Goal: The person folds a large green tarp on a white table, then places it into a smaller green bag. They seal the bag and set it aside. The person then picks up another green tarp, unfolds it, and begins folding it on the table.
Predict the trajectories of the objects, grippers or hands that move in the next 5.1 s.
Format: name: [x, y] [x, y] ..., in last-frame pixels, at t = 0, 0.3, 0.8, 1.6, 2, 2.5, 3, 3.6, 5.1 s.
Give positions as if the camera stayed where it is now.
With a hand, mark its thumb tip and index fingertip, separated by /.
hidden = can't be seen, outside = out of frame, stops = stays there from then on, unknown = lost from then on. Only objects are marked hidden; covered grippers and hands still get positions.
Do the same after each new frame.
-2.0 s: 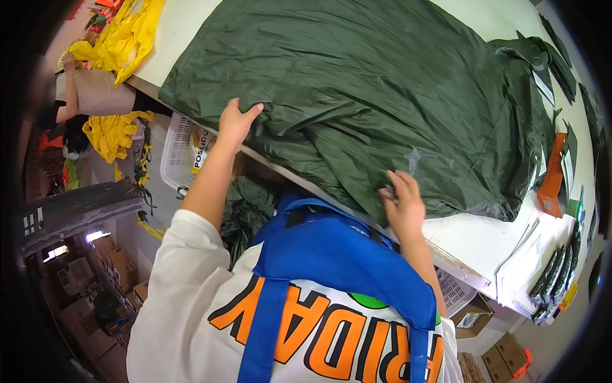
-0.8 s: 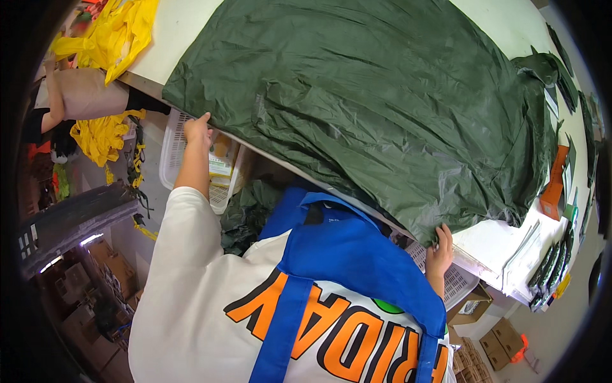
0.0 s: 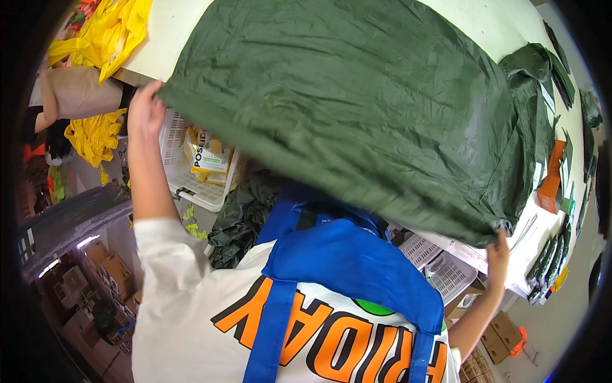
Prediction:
large dark green tarp (raincoat): [354, 110] [363, 90] [408, 105] [402, 113] [347, 99] [366, 88] [412, 121] [443, 126] [468, 125]
small thread snips: hidden hidden hidden hidden hidden hidden hidden [564, 145] [513, 108]
left hand: [161, 81]/[158, 81] [265, 25]/[249, 18] [344, 104]/[355, 79] [337, 119]/[352, 91] [265, 98]/[269, 74] [217, 46]/[207, 35] [485, 129]/[496, 113] [496, 107]/[495, 98] [502, 98]/[499, 97]
right hand: [488, 246]/[491, 233] [493, 141]/[498, 144] [504, 220]/[508, 214] [480, 200]/[485, 188] [454, 182]/[460, 166] [449, 187]/[455, 170] [543, 110]/[547, 108] [559, 134]/[559, 138] [512, 111]/[516, 111]

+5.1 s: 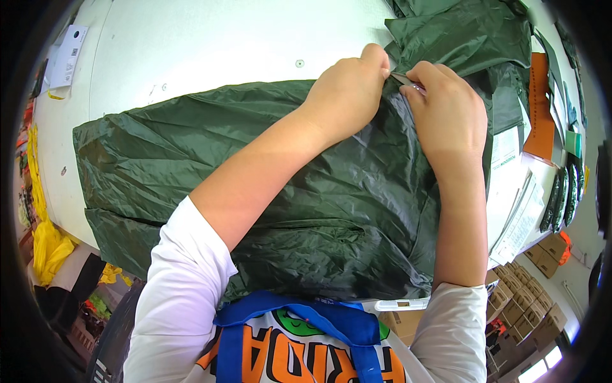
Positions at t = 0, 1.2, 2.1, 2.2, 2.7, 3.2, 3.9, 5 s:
large dark green tarp (raincoat): [306, 196] [322, 195] [235, 221] [232, 220] [214, 226] [204, 210] [200, 203] [210, 198]
small thread snips: [409, 83] hidden [523, 170] [523, 170] [523, 170] hidden hidden hidden
left hand: [381, 71]/[374, 72] [402, 130]/[412, 96] [152, 242]/[123, 232] [127, 219]/[115, 217] [122, 201]/[121, 185] [96, 199]/[97, 182] [125, 179]/[136, 162] [139, 119]/[137, 98]
right hand: [413, 90]/[422, 83] [516, 35]/[509, 41] [425, 231]/[441, 212] [439, 224]/[440, 213] [410, 116]/[407, 88] [387, 77]/[398, 78] [398, 77]/[404, 76] [394, 99]/[388, 76]

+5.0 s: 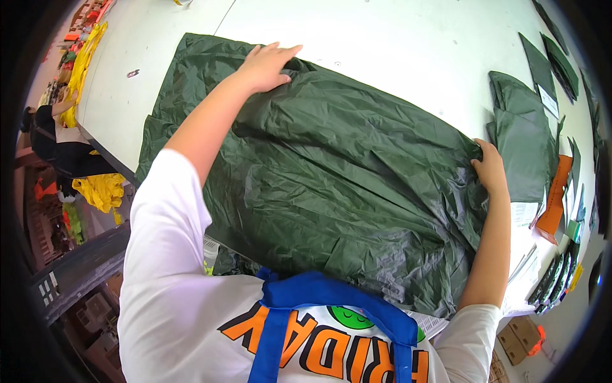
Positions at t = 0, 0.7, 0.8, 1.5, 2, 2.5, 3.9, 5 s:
large dark green tarp (raincoat): [320, 172] [288, 219] [296, 227] [355, 241] [328, 232] [278, 208] [418, 244] [431, 257]
left hand: [286, 70]/[295, 53] [224, 238]/[222, 234] [233, 243]/[231, 229] [266, 219]/[258, 188] [269, 220]/[266, 193] [216, 200]/[184, 186] [324, 287]/[363, 272] [415, 296]/[420, 275]
right hand: [475, 160]/[477, 143] [405, 311]/[399, 301] [401, 307]/[397, 299] [501, 264]/[502, 262] [414, 222]/[428, 205] [333, 240]/[361, 221] [270, 253]/[272, 232] [435, 315]/[437, 321]

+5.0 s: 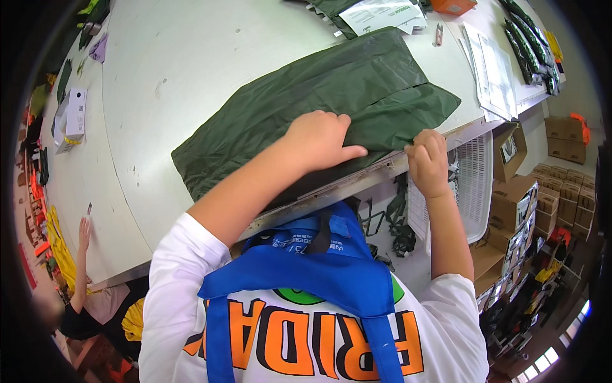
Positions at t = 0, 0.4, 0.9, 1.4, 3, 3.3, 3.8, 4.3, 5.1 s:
large dark green tarp (raincoat): [320, 105] [331, 102] [330, 112] [341, 102] [323, 126] [313, 126] [324, 122] [354, 119] [366, 121]
left hand: [353, 149]/[339, 130] [369, 142]/[381, 128] [369, 191]/[395, 190] [369, 170]/[397, 168] [194, 137]/[190, 125] [191, 135]/[187, 144] [271, 78]/[270, 79] [348, 62]/[339, 65] [383, 70]/[381, 63]
right hand: [408, 149]/[414, 151] [408, 157]/[411, 151] [406, 167]/[389, 166] [459, 160]/[463, 153] [441, 108]/[443, 114] [438, 101]/[440, 110] [434, 130]/[438, 127] [437, 140]/[446, 142] [437, 149]/[438, 145]

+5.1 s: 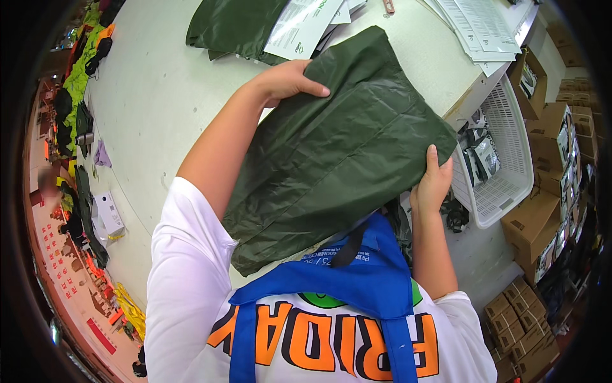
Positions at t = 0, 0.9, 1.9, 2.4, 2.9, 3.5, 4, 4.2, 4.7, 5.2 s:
large dark green tarp (raincoat): [339, 153] [318, 174] [321, 168] [292, 172] [293, 174] stops
left hand: [330, 92]/[332, 76] [293, 131]/[327, 79] [311, 90]/[294, 50] [229, 221]/[201, 215] [235, 217]/[204, 211] [228, 219]/[203, 211] [230, 218]/[204, 210] [229, 217]/[203, 213] [232, 243]/[229, 233] [240, 233]/[220, 226]
right hand: [433, 147]/[434, 139] [410, 195]/[418, 182] [364, 92]/[376, 89] [311, 52]/[311, 41] [305, 57]/[333, 47] [332, 32]/[331, 41] [325, 45]/[325, 47] [343, 45]/[355, 36] [386, 59]/[401, 65] [367, 70]/[362, 43]

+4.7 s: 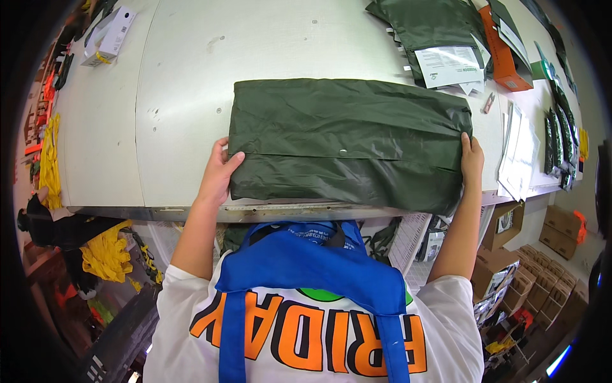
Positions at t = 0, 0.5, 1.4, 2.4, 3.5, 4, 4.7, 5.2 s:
large dark green tarp (raincoat): [351, 144] [351, 141] [355, 140] [432, 149] [375, 118] [376, 115] [371, 115] [359, 137]
left hand: [240, 150]/[238, 139] [256, 148]/[236, 126] [295, 150]/[296, 120] [398, 151]/[375, 124] [334, 131]/[319, 126] [339, 116]/[354, 119] [327, 117]/[335, 124] [340, 143]/[347, 141]
right hand: [464, 133]/[464, 143] [451, 128]/[463, 113] [444, 130]/[458, 116] [405, 142]/[405, 133] [421, 160]/[424, 144] [427, 113]/[428, 110] [414, 119]/[405, 120] [393, 140]/[392, 130]

